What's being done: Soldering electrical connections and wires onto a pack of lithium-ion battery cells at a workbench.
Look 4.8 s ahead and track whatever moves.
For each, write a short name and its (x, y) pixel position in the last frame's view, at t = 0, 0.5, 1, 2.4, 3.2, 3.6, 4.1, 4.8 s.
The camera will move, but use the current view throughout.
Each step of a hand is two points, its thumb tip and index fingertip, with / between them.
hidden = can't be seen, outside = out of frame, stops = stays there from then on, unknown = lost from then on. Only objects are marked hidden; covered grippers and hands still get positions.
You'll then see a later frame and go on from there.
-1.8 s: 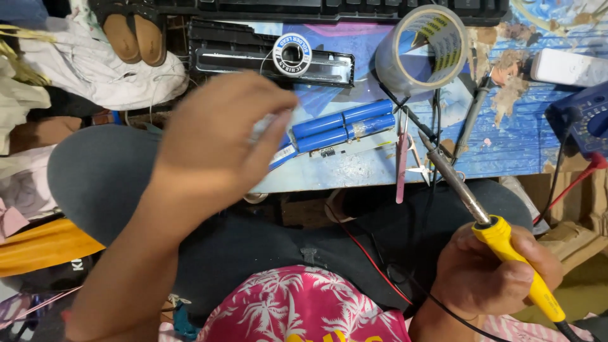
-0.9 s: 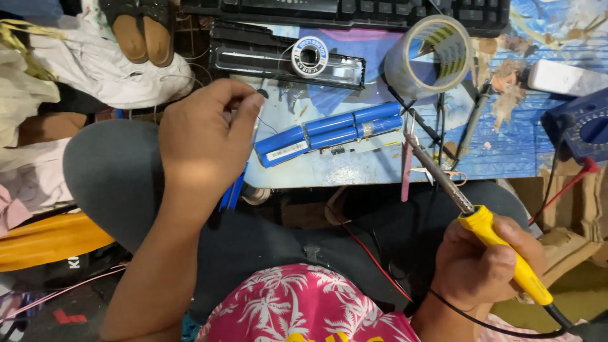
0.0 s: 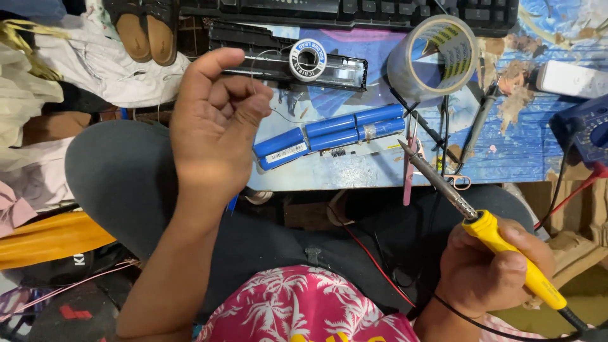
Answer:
yellow-handled soldering iron: (483, 226) (473, 225) (478, 226) (454, 196) stops
spool of solder wire with blue and white label: (307, 60) (312, 60) (313, 62) (322, 63) stops
left hand: (265, 95)/(242, 59) (295, 128)/(263, 63) (299, 132)/(310, 100) (335, 146)/(344, 98) stops
right hand: (517, 258)/(511, 232) (508, 253)/(498, 229) (509, 241)/(503, 226) (478, 207)/(470, 191) (475, 206)/(469, 191) (476, 208)/(469, 190) (475, 207)/(470, 192) (470, 208)/(466, 192)

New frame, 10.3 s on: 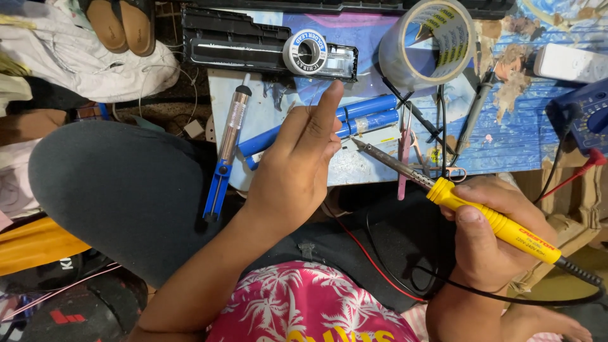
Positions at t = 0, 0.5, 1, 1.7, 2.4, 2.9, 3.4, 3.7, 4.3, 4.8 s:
spool of solder wire with blue and white label: (307, 52) (306, 52) (306, 52) (297, 46) stops
left hand: (328, 140)/(334, 94) (328, 141)/(333, 93) (326, 141)/(330, 92) (273, 117)/(292, 80) (285, 122)/(284, 86) (289, 127)/(286, 90) (285, 126)/(287, 89) (263, 134)/(281, 88) (270, 126)/(279, 86) (278, 122)/(286, 86)

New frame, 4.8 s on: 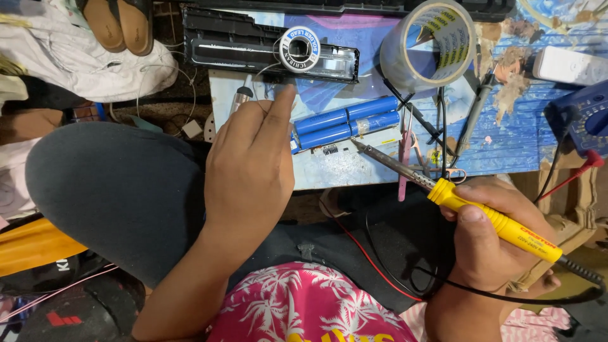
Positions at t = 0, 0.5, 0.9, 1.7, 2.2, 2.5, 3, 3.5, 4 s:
yellow-handled soldering iron: (447, 193) (447, 193) (467, 197) (452, 197) (448, 195) stops
left hand: (281, 125)/(290, 89) (280, 125)/(300, 93) (279, 130)/(311, 93) (317, 133)/(339, 118) (315, 134)/(338, 120) (315, 136)/(338, 120) stops
right hand: (468, 205)/(462, 187) (469, 204)/(462, 187) (493, 212)/(486, 191) (478, 210)/(469, 193) (471, 207)/(465, 188) stops

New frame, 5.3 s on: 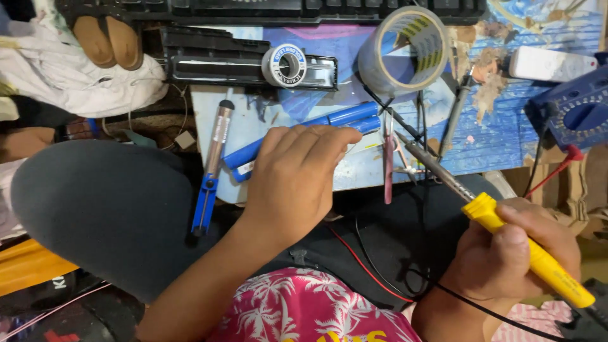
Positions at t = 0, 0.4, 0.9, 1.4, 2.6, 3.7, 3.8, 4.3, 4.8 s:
yellow-handled soldering iron: (485, 212) (471, 205) (461, 198) stops
left hand: (334, 147)/(354, 142) (356, 140)/(372, 134) (361, 138)/(372, 135) stops
right hand: (515, 228)/(508, 214) (499, 220)/(492, 207) (491, 208)/(484, 199) (487, 205)/(481, 196) (485, 207)/(481, 199) (483, 207)/(478, 197) (484, 206)/(477, 197) (483, 207)/(478, 198) (480, 209)/(475, 199)

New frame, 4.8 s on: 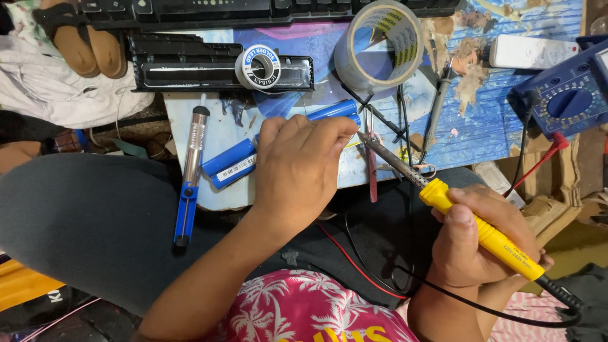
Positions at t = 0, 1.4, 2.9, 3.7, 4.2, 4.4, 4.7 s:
left hand: (342, 139)/(350, 131) (327, 134)/(337, 134) (332, 134)/(343, 135) (342, 135)/(350, 131) (335, 133)/(342, 133) stops

